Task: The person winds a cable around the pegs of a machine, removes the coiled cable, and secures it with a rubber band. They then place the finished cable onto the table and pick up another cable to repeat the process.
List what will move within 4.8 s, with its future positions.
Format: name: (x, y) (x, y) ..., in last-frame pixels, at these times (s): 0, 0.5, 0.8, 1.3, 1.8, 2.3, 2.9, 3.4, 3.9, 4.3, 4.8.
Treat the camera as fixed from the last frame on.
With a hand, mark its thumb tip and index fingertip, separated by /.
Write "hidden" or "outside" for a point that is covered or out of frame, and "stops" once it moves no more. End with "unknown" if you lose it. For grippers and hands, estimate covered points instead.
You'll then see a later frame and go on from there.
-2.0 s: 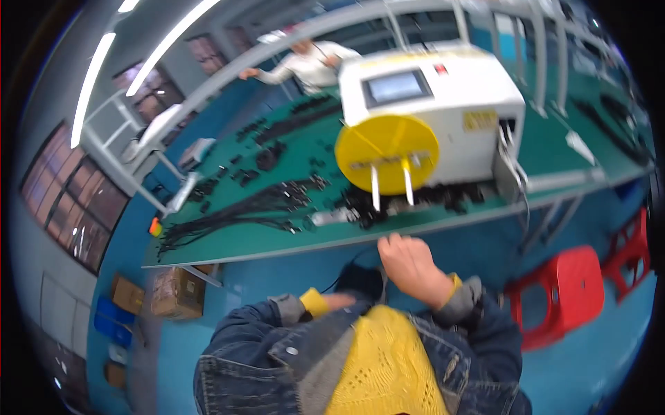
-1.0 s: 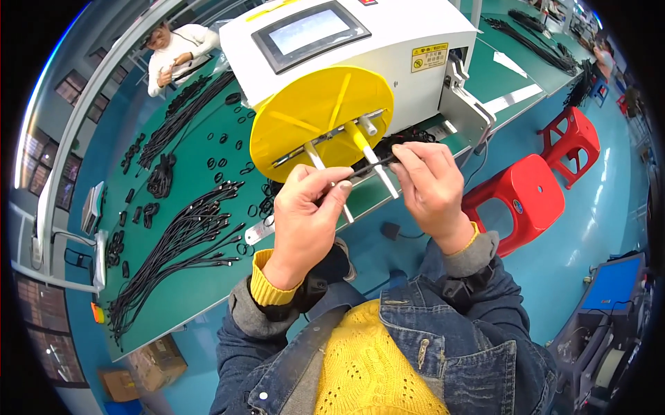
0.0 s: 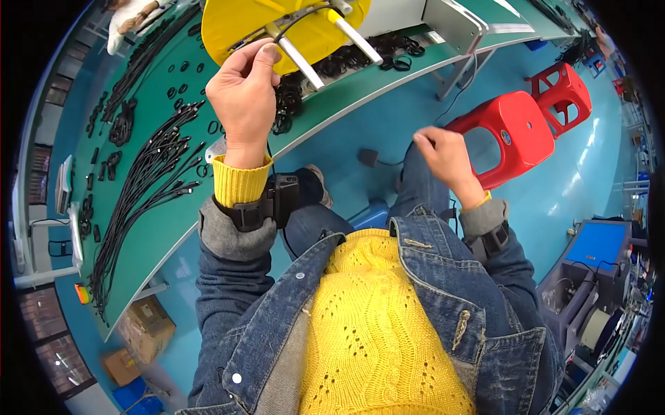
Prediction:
black cable: (291, 21) (291, 37) (287, 45) (311, 43) (331, 14) (318, 42) (322, 48) (348, 70) (352, 170) (339, 185) (344, 200)
left hand: (271, 47)/(273, 43) (270, 64)/(268, 55) (269, 81)/(266, 70) (287, 92)/(281, 77) (340, 35)/(343, 15) (312, 64)/(317, 50) (302, 58)/(289, 31) (342, 87)/(328, 61) (371, 175)/(364, 153) (368, 179)/(367, 182) (368, 208)/(364, 206)

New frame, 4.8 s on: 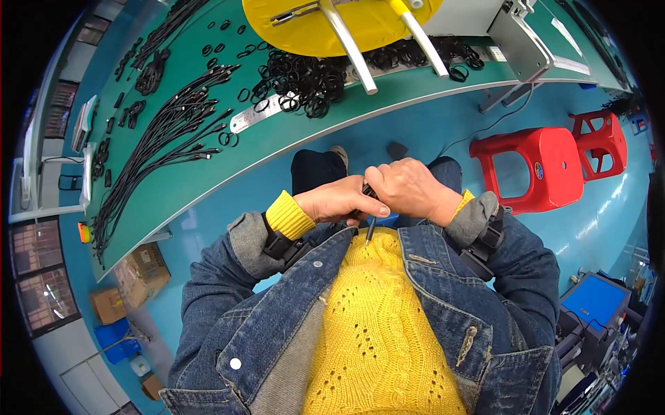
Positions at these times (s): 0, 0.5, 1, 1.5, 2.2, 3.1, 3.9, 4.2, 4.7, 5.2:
black cable: (366, 197) (356, 186) (361, 188) (362, 206) (358, 188) (316, 155) (345, 176) (355, 176) (355, 183) (139, 99)
black rubber band: hidden hidden hidden hidden hidden (360, 101) (368, 162) (342, 175) hidden hidden
left hand: (389, 212)/(385, 208) (368, 184)/(371, 188) (378, 206)/(367, 207) (382, 218)/(374, 223) (367, 206)/(362, 211) (341, 160)/(344, 162) (366, 194)/(364, 187) (367, 197)/(368, 177) (373, 203)/(367, 188) (147, 125)/(151, 124)
right hand: (376, 191)/(382, 178) (372, 175)/(375, 164) (371, 182)/(372, 176) (368, 193)/(367, 185) (362, 189)/(366, 184) (358, 101)/(363, 106) (374, 175)/(365, 157) (353, 189)/(345, 161) (338, 189)/(351, 168) (358, 203)/(360, 207)

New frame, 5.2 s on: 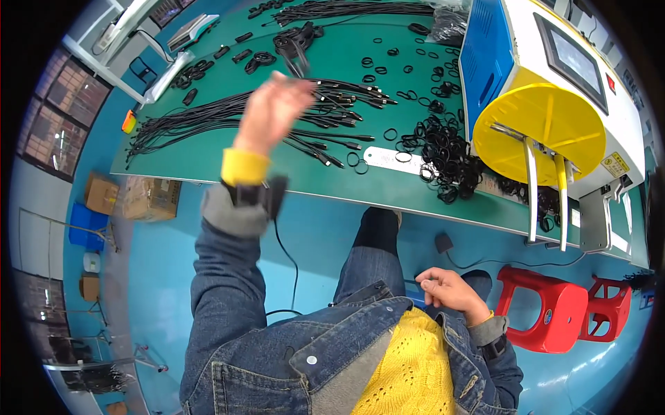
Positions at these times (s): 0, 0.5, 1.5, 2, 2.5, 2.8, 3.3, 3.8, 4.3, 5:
black cable: (295, 60) (306, 35) hidden hidden hidden hidden hidden hidden hidden hidden
black cable: (296, 133) (269, 131) (571, 185) (583, 196) (605, 220) (592, 213) (612, 241) (594, 219) (602, 236) (499, 292)
left hand: (294, 92)/(298, 93) (305, 131)/(305, 126) (522, 165)/(528, 158) (497, 157)/(502, 146) (496, 177)/(506, 159) (489, 182)/(495, 164) (536, 208)/(546, 178) (526, 196)/(541, 153) (534, 215)/(541, 189) (485, 291)/(488, 275)
right hand: (421, 282)/(417, 285) (421, 284)/(416, 281) (550, 185)/(558, 181) (518, 247)/(519, 245) (492, 263)/(490, 261) (489, 269)/(486, 267) (526, 233)/(539, 221) (520, 201)/(560, 164) (529, 204)/(557, 189) (482, 272)/(492, 268)

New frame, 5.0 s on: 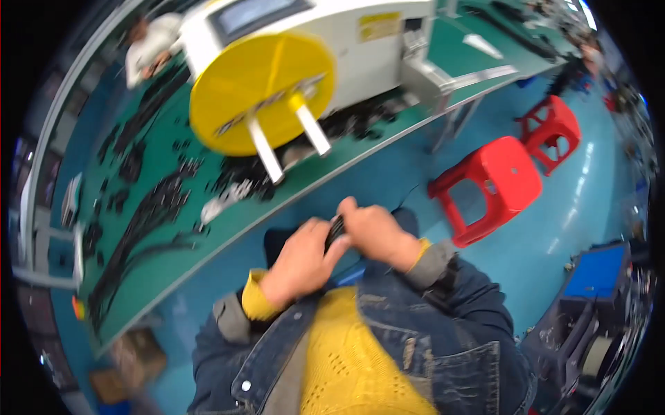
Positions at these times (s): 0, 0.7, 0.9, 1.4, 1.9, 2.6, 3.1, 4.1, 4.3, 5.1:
black cable: (336, 230) (316, 249) (316, 253) (310, 258) (305, 262) (288, 256) (291, 230) (275, 229) (284, 235) (293, 250)
black rubber band: hidden hidden hidden hidden hidden hidden (317, 143) (298, 240) (300, 226) hidden
left hand: (340, 237)/(333, 223) (337, 262)/(331, 265) (336, 268)/(330, 268) (333, 275)/(329, 276) (327, 277)/(328, 272) (321, 264)/(317, 266) (319, 237)/(315, 241) (289, 224)/(293, 227) (302, 235)/(305, 237) (282, 226)/(306, 243)
right hand: (343, 222)/(347, 211) (327, 246)/(329, 233) (324, 249)/(322, 238) (317, 255)/(314, 245) (317, 259)/(318, 252) (322, 154)/(319, 147) (318, 142)/(321, 138) (306, 240)/(296, 239) (310, 232)/(298, 221) (296, 226)/(294, 217)

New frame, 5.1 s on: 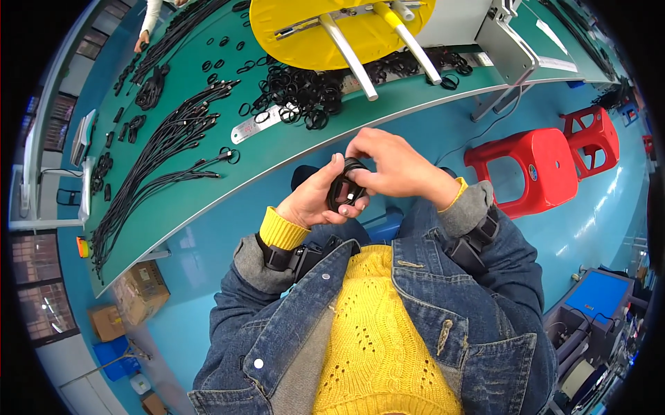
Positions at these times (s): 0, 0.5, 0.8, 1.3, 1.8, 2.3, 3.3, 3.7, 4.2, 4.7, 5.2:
black cable: (347, 187) (351, 180) (350, 193) (133, 100) hidden hidden hidden hidden hidden hidden hidden
black cable: (158, 179) (158, 179) (158, 179) (158, 179) (157, 181) (186, 84) (377, 17) (360, 5) (351, 13) (367, 25) outside
left hand: (342, 155)/(365, 182) (372, 207)/(367, 198) (373, 209)/(362, 203) (159, 129)/(161, 127) (211, 162)/(210, 158) (194, 111)/(196, 102) (351, 45)/(350, 38) (339, 40)/(336, 32) (315, 63)/(308, 44) (327, 83)/(321, 65) (406, 45)/(404, 24)
right hand: (356, 160)/(354, 148) (360, 175)/(359, 166) (346, 185)/(359, 175) (361, 207)/(369, 208) (366, 210)/(371, 209) (371, 190)/(371, 180) (417, 43)/(420, 31) (416, 57)/(416, 58) (415, 142)/(416, 144) unknown

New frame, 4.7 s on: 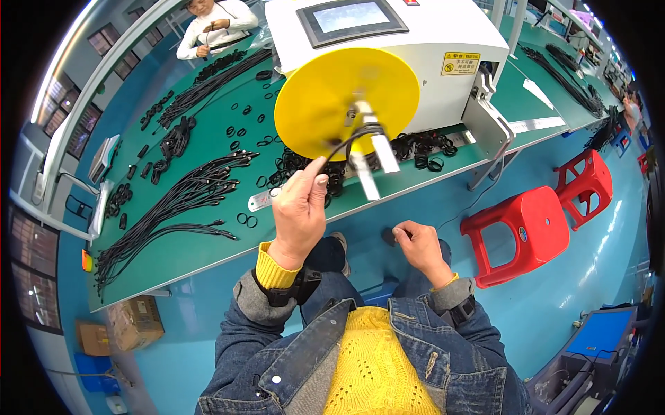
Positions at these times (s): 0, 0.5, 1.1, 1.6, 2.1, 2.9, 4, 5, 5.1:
black cable: (355, 138) (388, 125) (383, 141) (379, 135) (377, 139) (415, 226) (199, 256) (178, 242) (175, 247)
coiled black cable: hidden hidden hidden hidden hidden hidden hidden (184, 145) (167, 160)
left hand: (327, 177)/(323, 160) (386, 148)/(384, 131) (374, 162)/(363, 166) (361, 154)/(346, 115) (362, 153)/(343, 120) (401, 230)/(388, 225) (218, 254)/(218, 251) (182, 237)/(182, 238) (180, 238)/(180, 238)

